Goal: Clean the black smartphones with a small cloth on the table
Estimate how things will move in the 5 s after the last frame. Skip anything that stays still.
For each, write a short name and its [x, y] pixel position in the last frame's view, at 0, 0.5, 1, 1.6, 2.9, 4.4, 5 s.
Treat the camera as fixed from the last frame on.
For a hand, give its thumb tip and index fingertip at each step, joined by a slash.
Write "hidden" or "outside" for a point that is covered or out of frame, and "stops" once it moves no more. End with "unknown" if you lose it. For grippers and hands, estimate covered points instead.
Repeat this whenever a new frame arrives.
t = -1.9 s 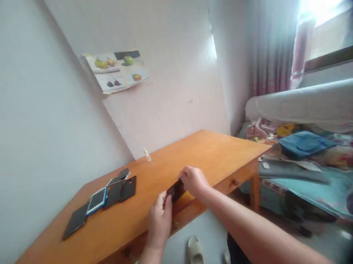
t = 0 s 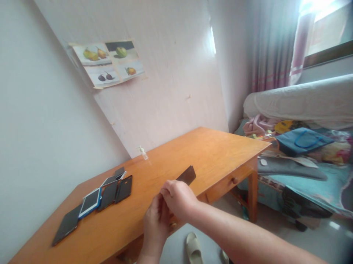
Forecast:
small white cloth: [189, 172] [193, 173] [190, 170] [194, 173] [185, 187] [177, 194] [181, 198]
left hand: [167, 202]/[168, 196] [167, 200]/[168, 195] [167, 199]/[167, 195] [164, 193]/[161, 186] [182, 184]/[185, 188] [173, 195]/[173, 193] [181, 197]/[179, 202]
right hand: [165, 191]/[165, 198] [193, 165]/[192, 172] [194, 170]/[192, 176] [199, 175]/[197, 177] [188, 183]/[187, 186] [187, 185]/[189, 190] [184, 195]/[186, 204]

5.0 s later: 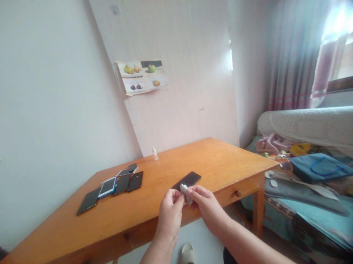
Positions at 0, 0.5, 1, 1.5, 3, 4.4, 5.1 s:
small white cloth: [186, 194] [184, 194] [198, 177] [195, 175] [192, 178] [179, 180] [187, 173]
left hand: [186, 193]/[184, 197] [188, 195]/[189, 197] [178, 191]/[174, 188] [179, 197]/[173, 182] [179, 198]/[175, 183] [178, 196]/[170, 178] [178, 197]/[170, 179]
right hand: [189, 190]/[190, 199] [187, 196]/[189, 197] [200, 178]/[202, 181] [199, 175]/[197, 176] [195, 187]/[192, 180] [183, 185]/[180, 182] [187, 177]/[187, 174]

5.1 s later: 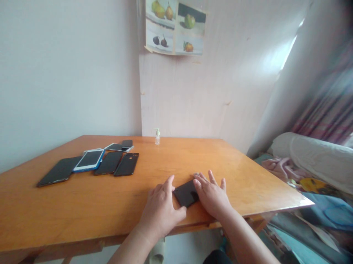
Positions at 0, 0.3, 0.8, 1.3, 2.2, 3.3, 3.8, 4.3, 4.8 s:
small white cloth: [196, 176] [182, 183] [186, 185] [192, 192] [184, 199] [194, 181] [197, 176] [196, 177] [183, 198]
right hand: [195, 182]/[193, 176] [185, 192]/[180, 186] [190, 198]/[184, 189] [198, 205]/[192, 195] [189, 216]/[183, 204] [196, 190]/[192, 184] [198, 184]/[195, 179] [196, 183]/[193, 179] [189, 213]/[181, 201]

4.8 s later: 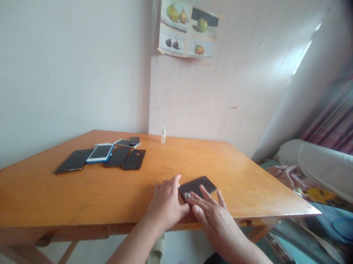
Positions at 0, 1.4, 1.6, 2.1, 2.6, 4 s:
small white cloth: [188, 195] [193, 180] [201, 191] [201, 185] [201, 182] [204, 176]
left hand: [186, 203]/[181, 178] [189, 202]/[187, 189] stops
right hand: [193, 209]/[185, 197] [195, 191]/[190, 184] [206, 205]/[199, 193] [205, 198]/[199, 188] [203, 196]/[199, 185] [204, 186]/[201, 178]

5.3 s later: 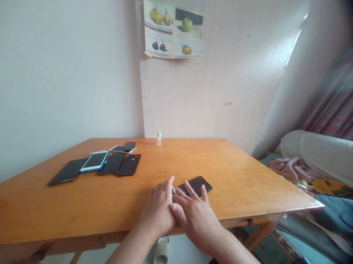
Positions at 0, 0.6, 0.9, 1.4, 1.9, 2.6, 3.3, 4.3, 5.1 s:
small white cloth: [174, 191] [186, 181] [183, 188] [189, 194] [183, 197] [196, 188] [193, 186] [177, 189] [200, 176]
right hand: [176, 205]/[170, 194] [187, 191]/[184, 185] [184, 201]/[181, 191] [191, 213]/[189, 197] [186, 217]/[183, 201] [197, 201]/[194, 191] [192, 200]/[192, 190] [180, 201]/[177, 192] [199, 186]/[197, 179]

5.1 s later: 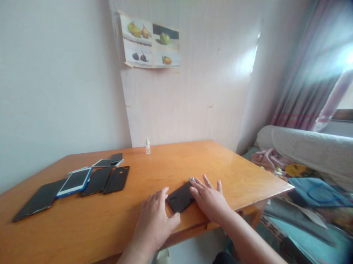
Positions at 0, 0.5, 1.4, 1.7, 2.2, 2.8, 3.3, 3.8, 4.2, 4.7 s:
small white cloth: [192, 180] [193, 178] [197, 183] [181, 203] [183, 202] [195, 186] [196, 183] [194, 181] [184, 185] [191, 177]
right hand: [192, 189]/[190, 182] [190, 187]/[189, 181] [196, 194]/[192, 187] [188, 217]/[179, 206] [191, 216]/[182, 207] [195, 198]/[191, 192] [195, 192]/[192, 187] [192, 190]/[190, 186] [185, 194]/[180, 190] [188, 184]/[185, 181]

